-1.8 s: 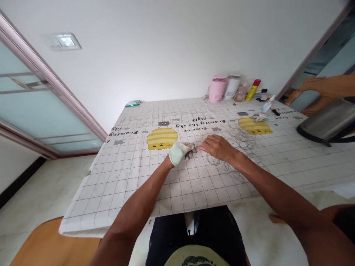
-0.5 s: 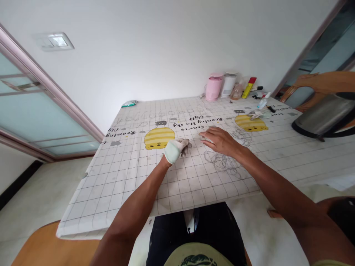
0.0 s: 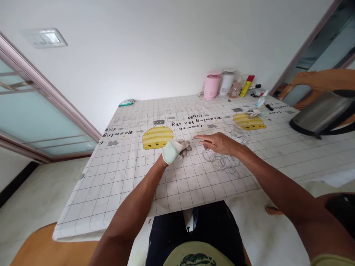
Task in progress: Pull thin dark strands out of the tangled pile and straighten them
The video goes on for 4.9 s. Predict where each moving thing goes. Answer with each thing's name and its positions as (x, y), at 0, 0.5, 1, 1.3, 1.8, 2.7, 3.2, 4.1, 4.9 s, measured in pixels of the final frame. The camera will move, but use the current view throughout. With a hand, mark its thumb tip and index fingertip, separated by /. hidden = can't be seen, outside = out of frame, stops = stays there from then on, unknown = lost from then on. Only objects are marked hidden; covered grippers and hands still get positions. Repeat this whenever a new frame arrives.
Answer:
thin dark strand: (191, 145) (189, 141) (186, 139) (188, 136) (189, 142) (186, 141) (186, 142) (189, 143) (217, 116)
left hand: (189, 142)/(190, 150) (186, 135)/(187, 142) (180, 132)/(185, 137) (176, 130)/(182, 132) (186, 143)/(189, 141) (181, 140)/(183, 136) unknown
right hand: (205, 143)/(195, 139) (205, 136)/(204, 137) (187, 137)/(192, 145) (191, 134)/(199, 141) (191, 143)/(198, 147) (188, 138)/(188, 143) (189, 142)/(189, 147) (191, 143)/(190, 147) (216, 114)/(217, 115)

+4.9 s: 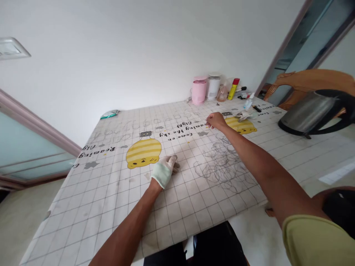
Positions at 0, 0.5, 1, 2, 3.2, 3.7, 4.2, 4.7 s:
thin dark strand: hidden hidden hidden (217, 130) (174, 147) (171, 150) (174, 153) (176, 154)
left hand: (176, 156)/(179, 161) (177, 158)/(180, 159) (177, 158)/(180, 159) (178, 159)/(182, 162) (170, 151)/(170, 146) (166, 150)/(169, 148) (171, 152)/(174, 152) (170, 153)/(173, 155)
right hand: (206, 121)/(206, 122) (204, 119)/(206, 117) (213, 116)/(214, 118) (222, 129)/(218, 130) (179, 145)/(176, 147) (176, 150)/(172, 149) (176, 154)/(173, 156) (176, 152)/(179, 157)

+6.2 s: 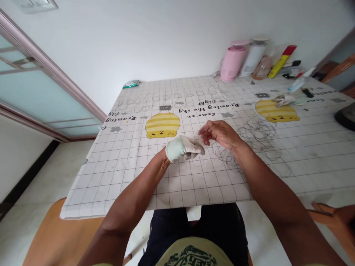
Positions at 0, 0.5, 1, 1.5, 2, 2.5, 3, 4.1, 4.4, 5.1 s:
thin dark strand: (203, 146) (200, 144) (203, 130) (204, 132) (196, 132) (193, 133) (195, 131) (194, 134) (194, 135) (203, 132)
left hand: (203, 152)/(203, 154) (202, 149)/(201, 152) (201, 134)/(200, 130) (198, 138)/(202, 136) (191, 132)/(195, 128) (189, 135)/(192, 131) (191, 132)/(194, 131) (193, 137)/(195, 141) (192, 136)/(195, 139) (202, 141)/(203, 143)
right hand: (208, 123)/(202, 136) (196, 134)/(199, 143) (207, 119)/(208, 130) (207, 118)/(208, 129) (198, 127)/(197, 131) (196, 133)/(195, 140) (200, 129)/(197, 134) (198, 134)/(195, 138) (196, 135)/(193, 139) (207, 122)/(202, 121)

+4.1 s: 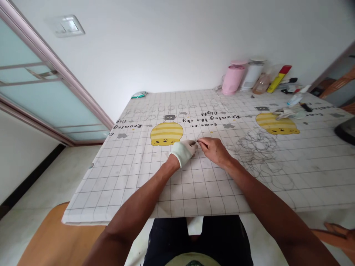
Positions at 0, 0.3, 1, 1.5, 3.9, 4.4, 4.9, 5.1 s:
thin dark strand: (197, 143) (197, 144) (205, 142) (198, 143) (119, 134) (122, 135) hidden hidden
left hand: (196, 145)/(198, 150) (195, 145)/(198, 148) (205, 150)/(205, 152) (194, 143)/(197, 147) (183, 179)/(184, 181) (179, 182)/(190, 177) (187, 175)/(189, 177) (187, 168)/(191, 167)
right hand: (200, 143)/(197, 147) (199, 144)/(196, 148) (209, 132)/(205, 131) (202, 136)/(201, 143) (117, 129)/(117, 130) (117, 129)/(119, 129) (133, 123)/(137, 123) (186, 115)/(190, 116)

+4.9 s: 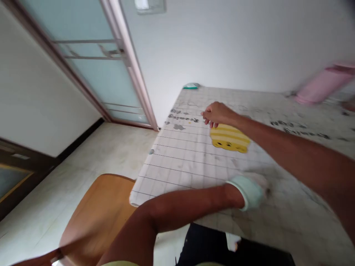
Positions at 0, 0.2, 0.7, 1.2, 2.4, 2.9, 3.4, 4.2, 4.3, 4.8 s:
thin dark strand: hidden hidden hidden (340, 184) outside outside outside outside outside outside
left hand: (262, 193)/(261, 194) (261, 184)/(262, 183) (258, 176)/(258, 175) (258, 176)/(256, 175) (259, 176)/(257, 175) outside/(342, 176) unknown
right hand: (197, 116)/(201, 117) (280, 121)/(285, 123) outside (354, 189)/(348, 190) outside outside outside outside outside outside

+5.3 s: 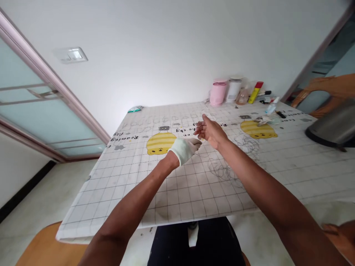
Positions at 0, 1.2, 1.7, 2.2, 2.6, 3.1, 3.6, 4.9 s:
thin dark strand: (199, 138) (186, 148) (181, 155) (177, 159) (174, 163) (174, 160) (179, 160) (179, 152)
right hand: (203, 114)/(203, 124) (187, 146)/(191, 153) (193, 145)/(185, 139) (186, 156)/(183, 158) (188, 153)/(188, 158) (188, 152)/(185, 154) (183, 158)/(185, 162) (180, 149)/(179, 154)

